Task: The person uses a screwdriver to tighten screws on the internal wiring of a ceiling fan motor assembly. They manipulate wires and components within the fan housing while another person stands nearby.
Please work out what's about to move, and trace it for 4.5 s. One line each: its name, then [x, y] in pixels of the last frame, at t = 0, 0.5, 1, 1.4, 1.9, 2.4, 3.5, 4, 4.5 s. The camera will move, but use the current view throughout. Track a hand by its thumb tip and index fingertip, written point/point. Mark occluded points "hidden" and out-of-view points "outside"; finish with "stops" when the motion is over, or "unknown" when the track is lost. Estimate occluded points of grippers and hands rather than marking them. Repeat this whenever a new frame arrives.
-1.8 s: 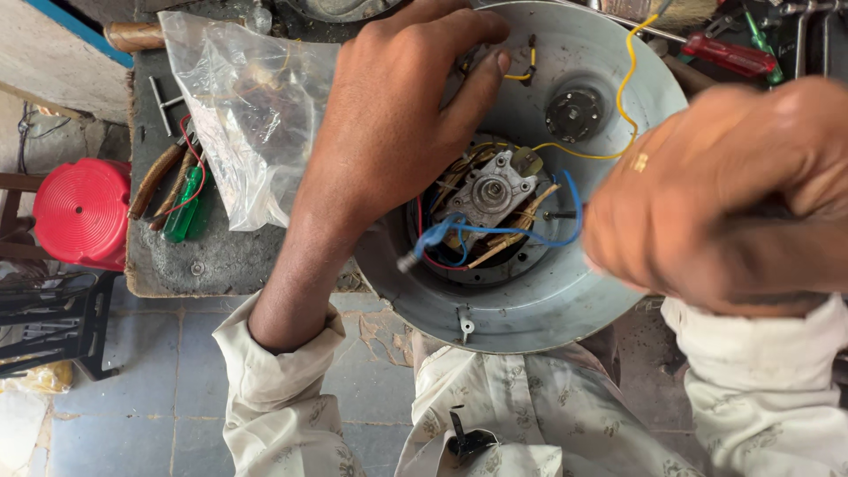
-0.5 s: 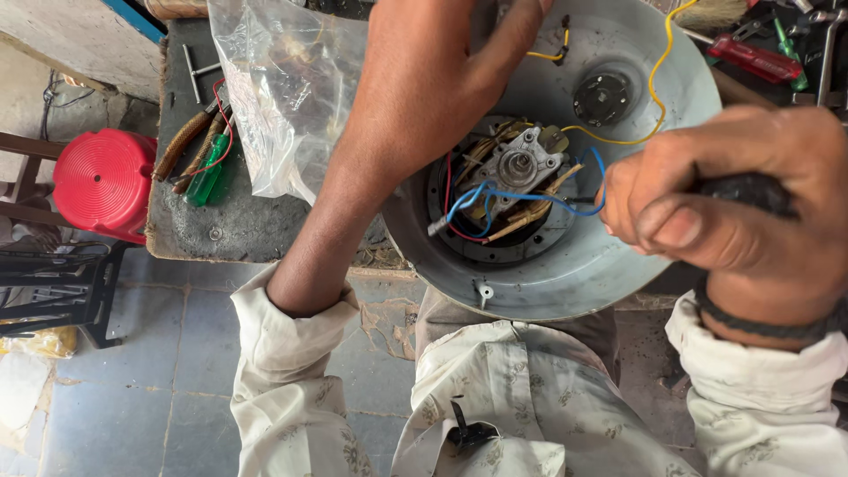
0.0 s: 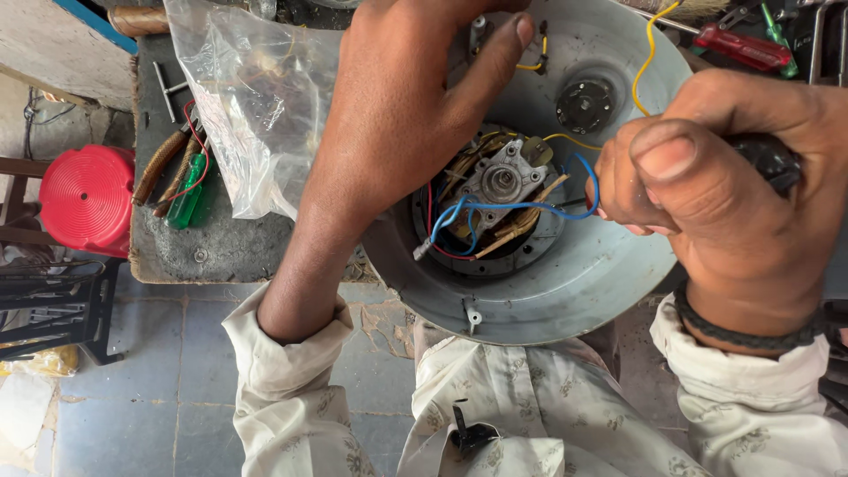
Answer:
large red screwdriver with black-taped handle: [735, 166] [702, 174] [708, 182] [706, 185] [682, 186] [721, 164] [735, 112] [693, 88] [554, 70]
small metal screw: hidden hidden hidden hidden hidden hidden [443, 128] [432, 153] [415, 164]
left hand: [520, 30]/[514, 5] outside/[411, 10] [333, 171]/[332, 151] [325, 163]/[329, 145] [318, 167]/[331, 157] [331, 163]/[319, 156] [435, 137]/[444, 117] [423, 165]/[427, 136] [404, 165]/[424, 138]
right hand: [664, 142]/[665, 197] [633, 138]/[635, 187] [620, 153]/[626, 189] [623, 153]/[630, 179] [605, 190]/[707, 110] [676, 170]/[736, 114] [761, 131]/[746, 89] [819, 94]/[755, 70] outside

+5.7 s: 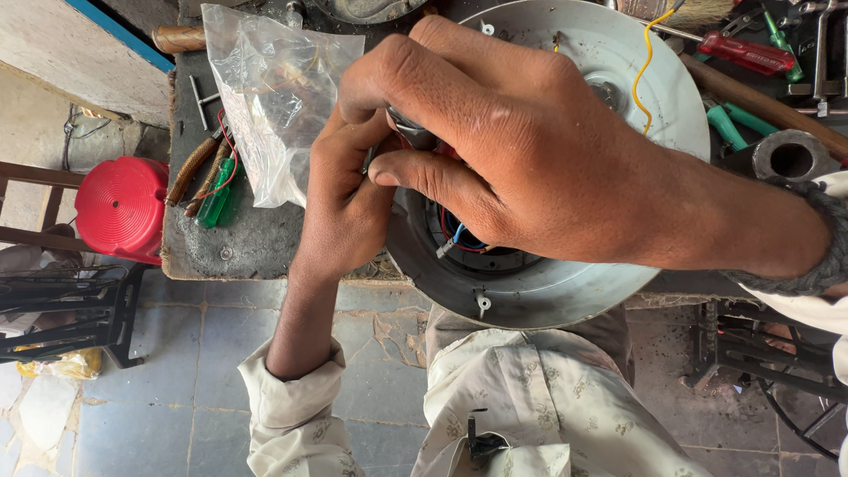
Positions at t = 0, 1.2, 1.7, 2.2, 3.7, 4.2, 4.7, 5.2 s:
large red screwdriver with black-taped handle: [413, 130] [408, 154] [412, 162] [420, 168] [426, 188] [407, 187] [433, 187] [453, 145]
left hand: [410, 146]/[422, 122] [407, 139]/[409, 104] [398, 138]/[411, 99] [335, 149]/[337, 110] [409, 307]/[404, 300] [429, 339]/[424, 328] [440, 390]/[440, 374] [456, 449]/[450, 418]
right hand: [388, 165]/[375, 113] [407, 193]/[384, 157] [397, 194]/[319, 123] [387, 210]/[319, 129] [400, 208]/[306, 147] [434, 204]/[363, 168] [409, 218]/[323, 132] [411, 223]/[362, 157]

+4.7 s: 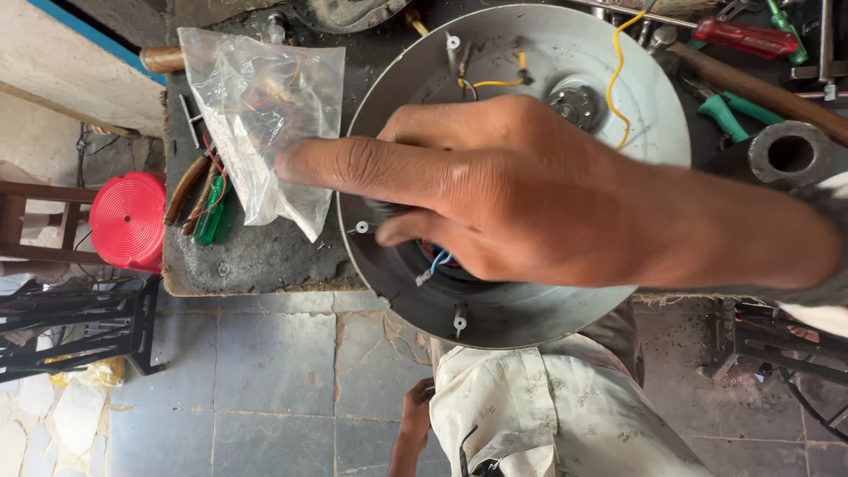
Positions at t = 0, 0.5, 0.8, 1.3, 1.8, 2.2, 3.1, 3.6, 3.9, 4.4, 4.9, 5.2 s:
large red screwdriver with black-taped handle: [391, 208] [409, 164] [390, 208] [424, 153] [411, 166] [407, 182] [398, 199] [413, 148] [407, 155] [400, 162] [388, 150] [371, 213]
black smartphone: hidden hidden hidden hidden hidden hidden [179, 16] outside outside outside outside outside
left hand: [444, 391]/[445, 375] [461, 450]/[455, 419] [450, 435]/[449, 401] [443, 420]/[438, 396] [441, 408]/[437, 394] [445, 451]/[438, 440] [152, 74]/[172, 72] outside outside outside outside [240, 4]/[254, 5]
right hand: [372, 238]/[268, 162] [374, 243]/[312, 184] [391, 234]/[333, 175] [372, 241]/[329, 169] [375, 248]/[317, 190] [380, 256]/[325, 207] [405, 240]/[283, 229] [420, 221]/[340, 180] [428, 220]/[343, 195] [392, 232]/[311, 190] [377, 235]/[296, 162] [402, 231]/[286, 180]

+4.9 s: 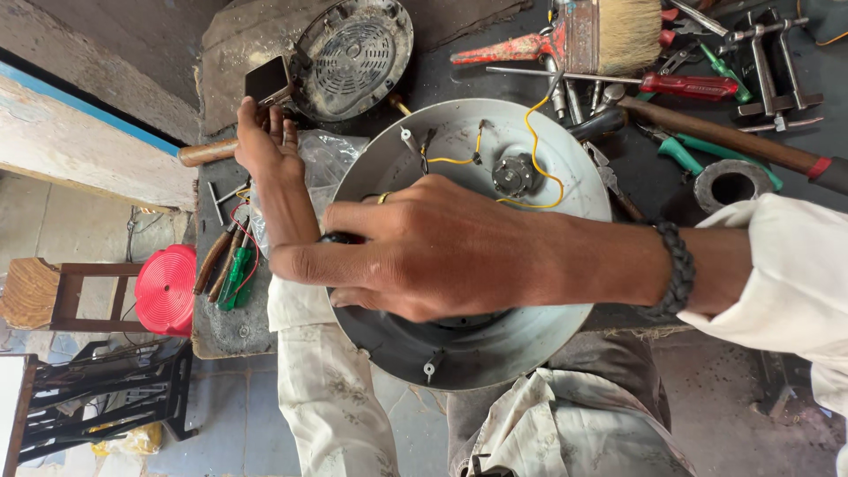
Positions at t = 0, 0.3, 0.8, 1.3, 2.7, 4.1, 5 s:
large red screwdriver with black-taped handle: [343, 240] [336, 289] [342, 260] [340, 263] [340, 268] [342, 243] [346, 245]
round grey motor housing with wires: [466, 244] [466, 244] [466, 244] [466, 244] [466, 244] [474, 240] [488, 240]
black smartphone: [269, 82] [256, 74] [254, 68] [238, 66] [223, 59] hidden hidden
left hand: [242, 96]/[256, 98] [242, 105]/[254, 102] [241, 102]/[251, 99] [236, 104]/[246, 97] [240, 104]/[246, 92] [330, 222]/[341, 187] [339, 230]/[347, 196]
right hand: [344, 306]/[267, 264] [368, 297]/[262, 276] [346, 283]/[267, 235] [345, 294]/[269, 233] [344, 292]/[290, 248] [349, 277]/[265, 218] [366, 274]/[284, 240]

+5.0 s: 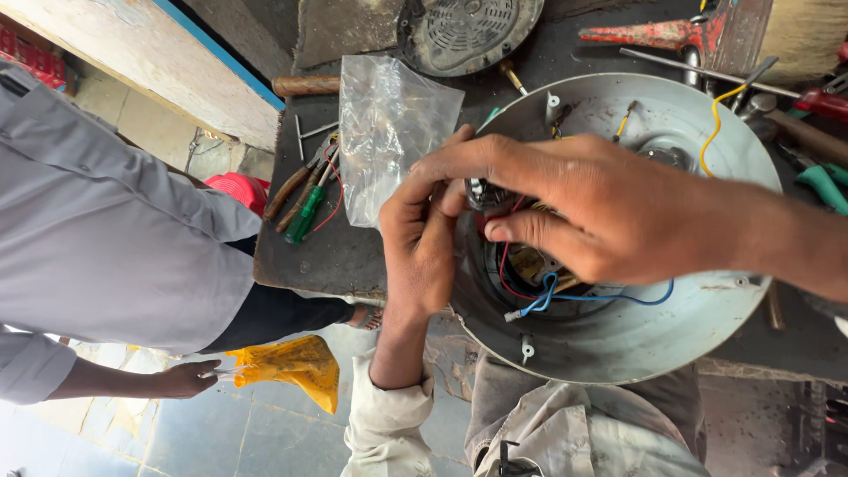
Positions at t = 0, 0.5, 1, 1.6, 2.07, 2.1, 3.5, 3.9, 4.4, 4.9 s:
large red screwdriver with black-taped handle: [488, 196] [484, 205] [486, 200] outside [760, 216] [760, 215] [686, 250] [768, 257] [723, 232] [711, 243]
round grey motor housing with wires: [612, 228] [614, 228] [616, 229] [618, 227] [630, 220] [630, 219] [607, 222] [618, 233] [624, 242] [624, 242]
left hand: [452, 183]/[469, 149] [452, 190]/[472, 145] [466, 189]/[490, 163] [477, 182]/[509, 169] [485, 172]/[512, 166] [485, 173]/[512, 165] [485, 177]/[510, 168] [480, 172]/[498, 160] [384, 178]/[389, 156] [412, 222]/[416, 198]
right hand: [496, 232]/[428, 175] [493, 230]/[429, 175] [459, 223]/[410, 141] [729, 236]/[746, 158] [726, 232]/[758, 140] [729, 236]/[763, 143] [800, 208]/[762, 263] outside/[823, 241] [658, 249]/[714, 176] [658, 247]/[718, 189]

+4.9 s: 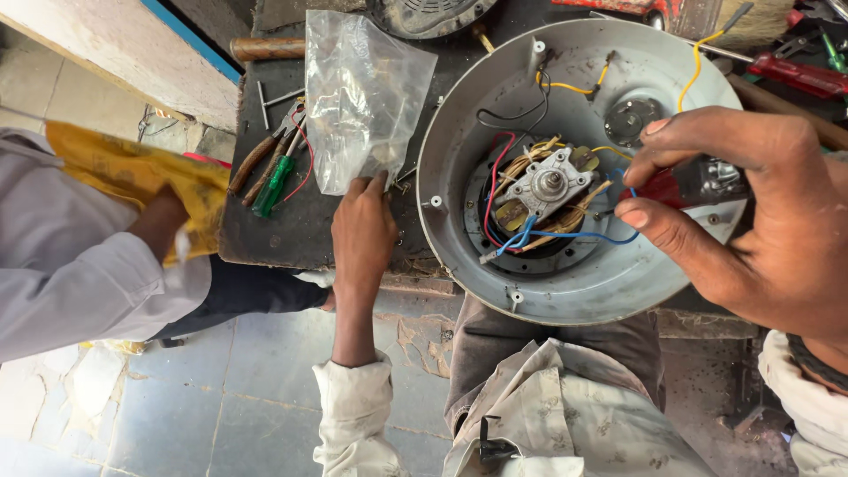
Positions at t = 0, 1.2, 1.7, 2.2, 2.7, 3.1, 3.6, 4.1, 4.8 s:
large red screwdriver with black-taped handle: [678, 186] [776, 184] [752, 235] [764, 206] [737, 215] [731, 218] [730, 201] [728, 210] [717, 214]
small metal screw: hidden hidden [554, 196] [550, 197] [541, 209] [535, 204] [539, 179] [535, 198] [525, 200]
left hand: [383, 195]/[386, 171] [387, 153]/[387, 123] [518, 198]/[510, 185] [523, 199]/[525, 183] [519, 196]/[521, 178] [517, 191]/[519, 176] [517, 184]/[519, 166] stops
right hand: [628, 196]/[685, 127] [704, 231]/[723, 197] [709, 240]/[734, 203] [706, 225]/[738, 185] [692, 238]/[728, 196] [690, 239]/[730, 197] [689, 230]/[730, 183] [686, 219]/[734, 171] [694, 233]/[746, 182]

